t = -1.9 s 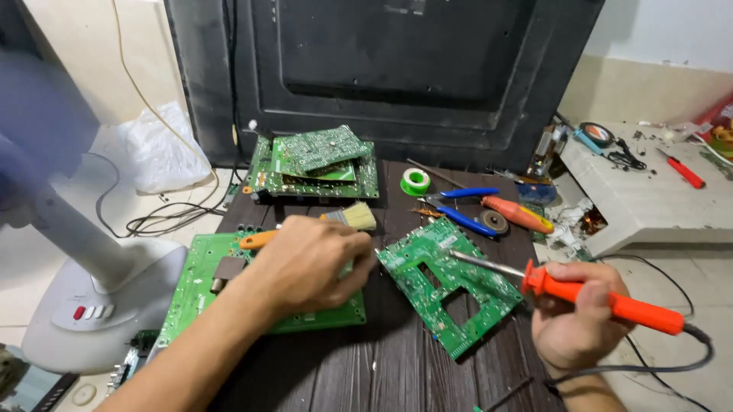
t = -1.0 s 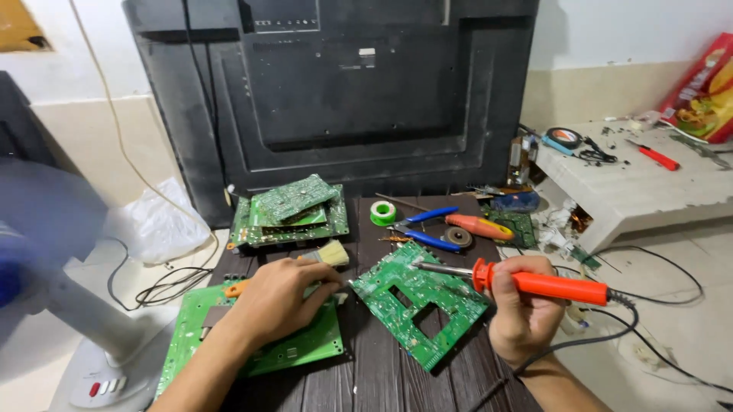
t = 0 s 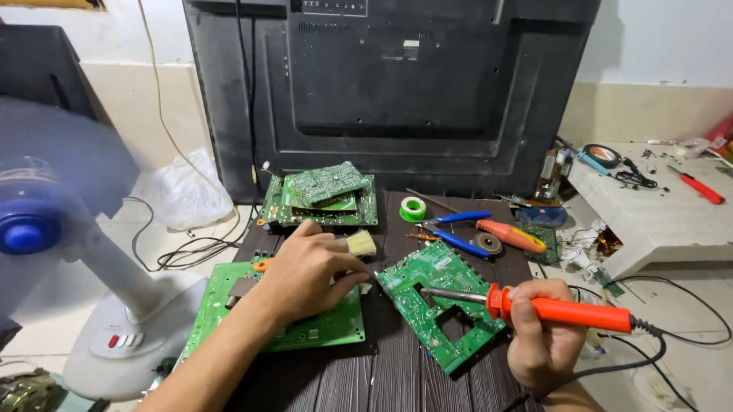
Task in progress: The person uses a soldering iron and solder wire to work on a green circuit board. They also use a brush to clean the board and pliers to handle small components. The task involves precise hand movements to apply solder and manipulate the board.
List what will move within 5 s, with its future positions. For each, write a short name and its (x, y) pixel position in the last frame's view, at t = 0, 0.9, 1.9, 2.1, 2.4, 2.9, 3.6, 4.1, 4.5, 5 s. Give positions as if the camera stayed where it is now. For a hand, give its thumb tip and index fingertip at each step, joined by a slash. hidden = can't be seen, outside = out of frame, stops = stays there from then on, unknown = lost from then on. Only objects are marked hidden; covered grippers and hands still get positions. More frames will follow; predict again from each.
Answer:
orange soldering iron: (531, 307) (489, 304) (490, 307) (492, 306) (494, 306) (492, 306) (486, 307) (487, 305) (492, 304) (515, 298)
left hand: (367, 276)/(363, 274) (359, 294)/(355, 291) (362, 293)/(358, 293) (359, 293)/(358, 294) (359, 293)/(357, 296) (359, 290)/(357, 291) (357, 292)/(359, 294) (358, 290)/(359, 293) (358, 291)/(359, 294) (357, 274)/(352, 279)
right hand: (523, 300)/(516, 302) (478, 307)/(475, 297) (481, 308)/(477, 302) (482, 307)/(479, 302) (484, 307)/(481, 301) (482, 311)/(480, 303) (480, 311)/(476, 303) (480, 310)/(476, 303) (485, 311)/(481, 301) (510, 298)/(507, 291)

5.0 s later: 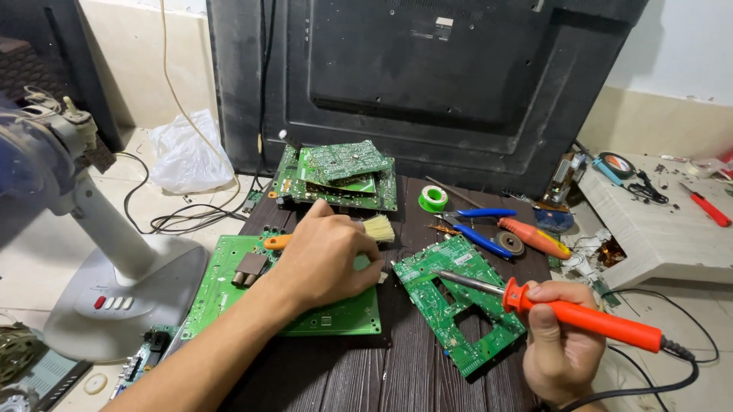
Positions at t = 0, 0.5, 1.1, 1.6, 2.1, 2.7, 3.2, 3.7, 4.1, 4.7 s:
orange soldering iron: (547, 306) (533, 305) (528, 307) (528, 308) (529, 308) (529, 307) (531, 308) (527, 307) (565, 305) (540, 306)
left hand: (377, 262)/(370, 267) (391, 270)/(384, 273) (390, 269)/(375, 280) (390, 269)/(379, 279) (393, 272)/(374, 284) (393, 272)/(372, 285) (394, 269)/(374, 284) (394, 268)/(371, 283) (398, 247)/(373, 260) (382, 238)/(360, 253)
right hand: (543, 305)/(537, 297) (525, 304)/(521, 299) (520, 306)/(515, 300) (518, 308)/(514, 302) (520, 307)/(517, 301) (519, 307)/(516, 300) (523, 308)/(520, 301) (519, 307)/(515, 301) (559, 303)/(556, 295) (531, 304)/(523, 298)

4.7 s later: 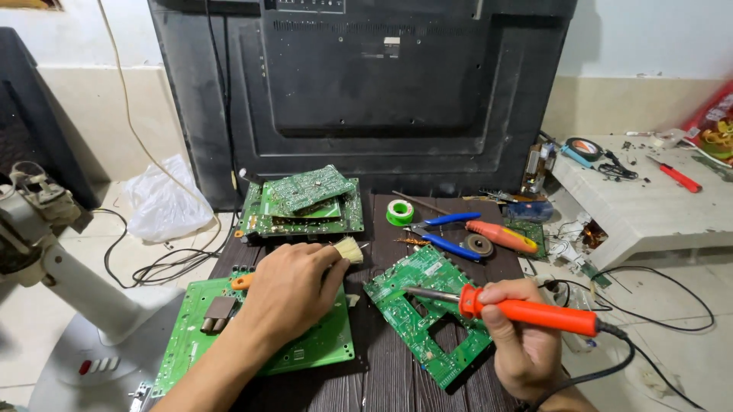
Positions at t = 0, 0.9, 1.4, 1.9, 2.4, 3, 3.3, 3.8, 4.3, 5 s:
thin piece of solder wire: (362, 245) (367, 248) (369, 253) (369, 256) (369, 256) (368, 260) (369, 257) (369, 258) (370, 270) hidden
left hand: (345, 262)/(326, 280) (350, 271)/(346, 260) (352, 269)/(350, 265) (352, 271)/(350, 267) (352, 272)/(349, 269) (352, 272)/(341, 276) (351, 270)/(348, 269) (351, 272)/(348, 267) (358, 278)/(349, 279) (363, 286)/(362, 284)

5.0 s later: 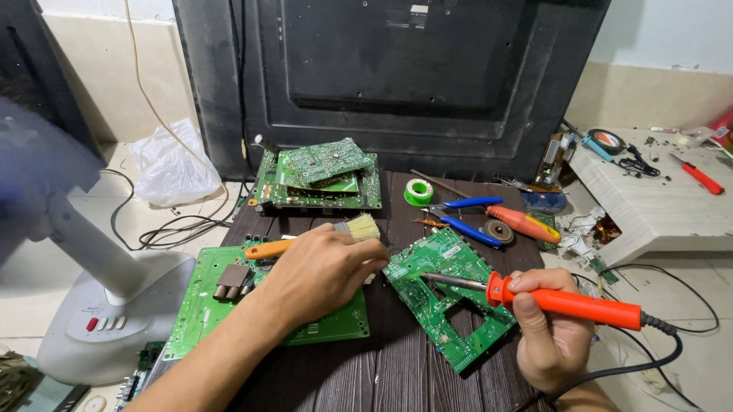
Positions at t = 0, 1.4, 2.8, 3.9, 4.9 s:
left hand: (382, 265)/(380, 263) (388, 265)/(368, 275) (395, 267)/(373, 276) (392, 264)/(371, 273) (387, 260)/(368, 265)
right hand: (526, 294)/(520, 289) (515, 294)/(510, 288) (515, 292)/(510, 287) (515, 292)/(512, 285) (540, 290)/(535, 282)

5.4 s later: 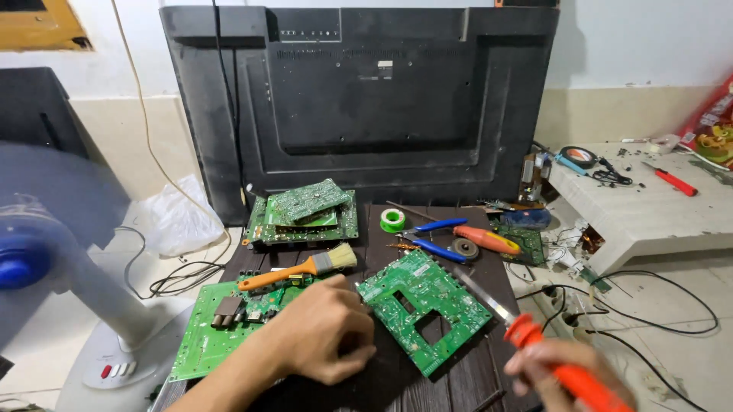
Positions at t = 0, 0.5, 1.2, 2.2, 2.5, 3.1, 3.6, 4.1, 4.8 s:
orange soldering iron: (531, 341) (505, 351) (530, 325) (514, 326) (510, 324) (637, 338) outside outside outside
left hand: (369, 355)/(359, 352) (419, 394)/(390, 382) outside (394, 246)/(376, 258) (410, 231)/(387, 234) (408, 225)/(388, 220) (406, 229)/(381, 224) (383, 235)/(380, 234) (403, 220)/(402, 226)
right hand: (526, 360)/(527, 350) (497, 392)/(498, 376) (525, 362)/(524, 341) (507, 366)/(511, 346) (502, 366)/(509, 344) (663, 352)/(644, 339) outside outside (566, 329)/(562, 315)

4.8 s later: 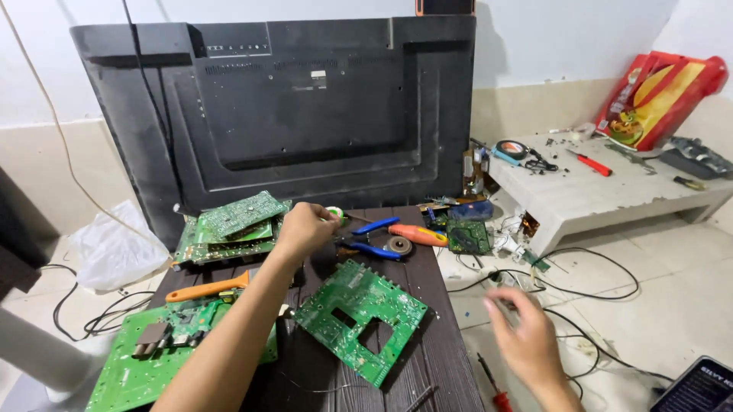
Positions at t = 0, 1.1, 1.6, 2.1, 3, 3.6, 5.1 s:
blue-handled cutting pliers: (370, 238) (359, 239) (355, 243) (360, 235) (337, 245) (329, 232) (329, 232)
thin piece of solder wire: hidden hidden hidden (330, 233) (312, 240) (314, 263) (307, 260)
left hand: (335, 222)/(336, 227) (321, 230)/(324, 225) (319, 229)/(323, 226) (313, 218)/(317, 217) (304, 247)/(309, 240) (311, 267)/(310, 268) (289, 266)/(289, 266)
right hand: (488, 307)/(486, 295) (374, 266)/(373, 231) (365, 260)/(367, 240) (360, 247)/(369, 234) (343, 232)/(327, 229) (316, 262)/(317, 260) (322, 257)/(326, 260)

